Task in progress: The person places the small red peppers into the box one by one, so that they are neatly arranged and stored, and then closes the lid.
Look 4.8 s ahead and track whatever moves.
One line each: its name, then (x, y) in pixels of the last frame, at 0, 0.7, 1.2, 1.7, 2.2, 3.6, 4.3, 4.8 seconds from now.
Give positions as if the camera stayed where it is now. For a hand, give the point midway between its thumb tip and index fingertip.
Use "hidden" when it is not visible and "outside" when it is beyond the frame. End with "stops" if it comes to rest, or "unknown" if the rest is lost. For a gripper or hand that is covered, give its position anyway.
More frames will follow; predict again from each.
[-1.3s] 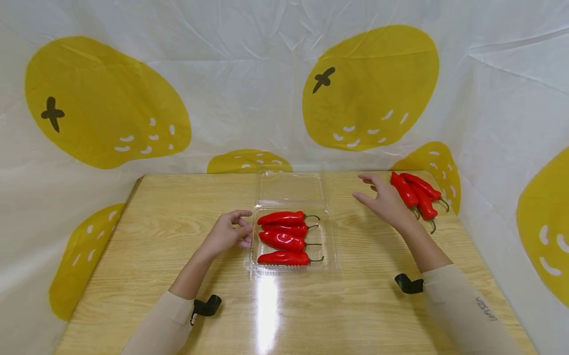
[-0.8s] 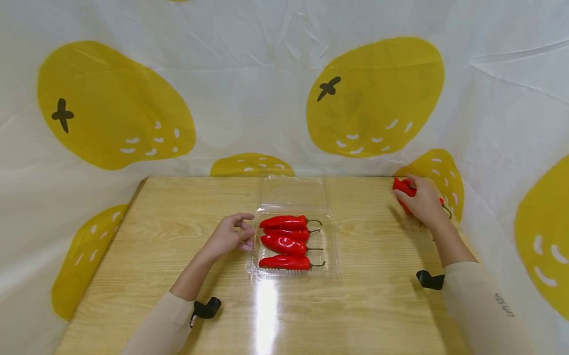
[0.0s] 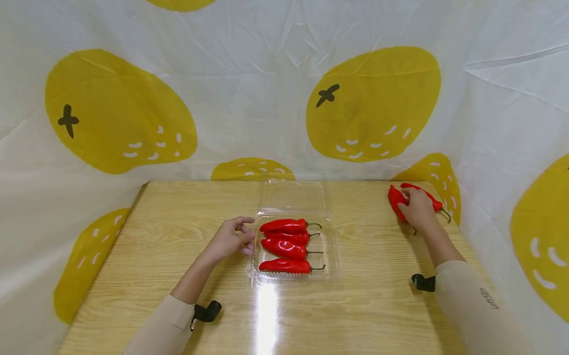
red pepper: (397, 202) (390, 205) (389, 205) (384, 203) (362, 202) (290, 231) (281, 234) (280, 234)
right hand: (408, 196) (399, 204) (397, 205) (390, 202) (369, 203) (303, 233) (289, 239) (290, 238)

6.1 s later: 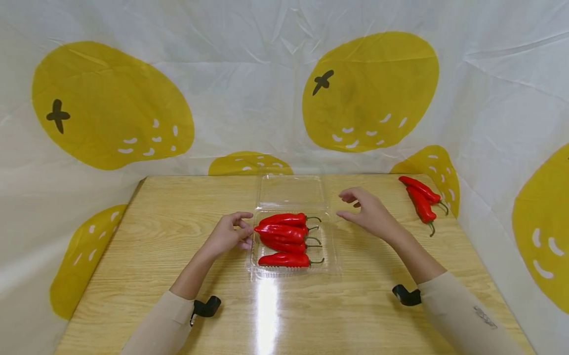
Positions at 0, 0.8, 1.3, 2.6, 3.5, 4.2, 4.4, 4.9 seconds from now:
red pepper: (421, 204) (419, 196) (420, 200) (410, 199) (341, 207) (298, 236) (291, 242) (283, 247)
right hand: (345, 205) (418, 191) (428, 203) (420, 204) (352, 211) (310, 240) (303, 247) (294, 252)

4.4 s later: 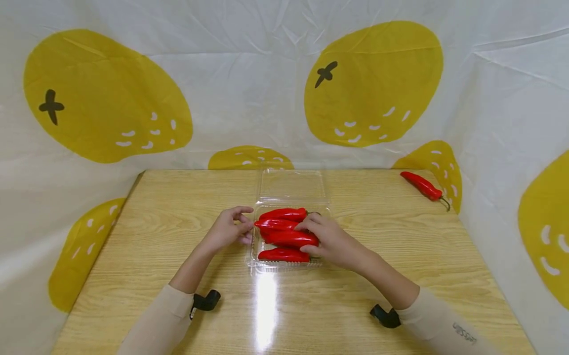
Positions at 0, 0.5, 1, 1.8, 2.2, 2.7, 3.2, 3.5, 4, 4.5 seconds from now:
red pepper: (292, 238) (284, 243) stops
red pepper: (422, 184) (422, 184) (422, 184) (422, 184) (422, 184) (421, 183) (422, 184) (422, 184) (419, 181) (386, 183)
right hand: (303, 243) (294, 248) (294, 249) (341, 220) (379, 199) (428, 183) (436, 188) (438, 190) (433, 187) (404, 190)

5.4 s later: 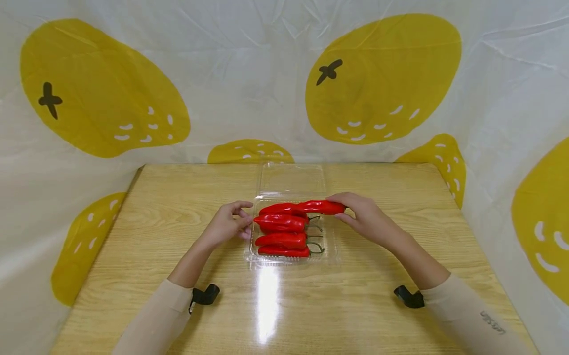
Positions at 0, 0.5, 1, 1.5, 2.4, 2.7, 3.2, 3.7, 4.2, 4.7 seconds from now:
red pepper: (318, 207) (301, 228) (293, 230) (291, 229) (288, 244) (287, 248) stops
right hand: (337, 211) (320, 229) (310, 236) (307, 233) (304, 251) (306, 253) stops

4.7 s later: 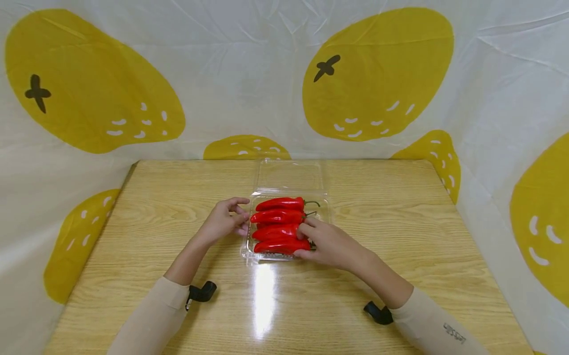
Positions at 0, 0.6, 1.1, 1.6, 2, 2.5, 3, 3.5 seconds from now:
right hand: (304, 251) (302, 251) (302, 251) (303, 250) (316, 230) (332, 191) (336, 170) (334, 165)

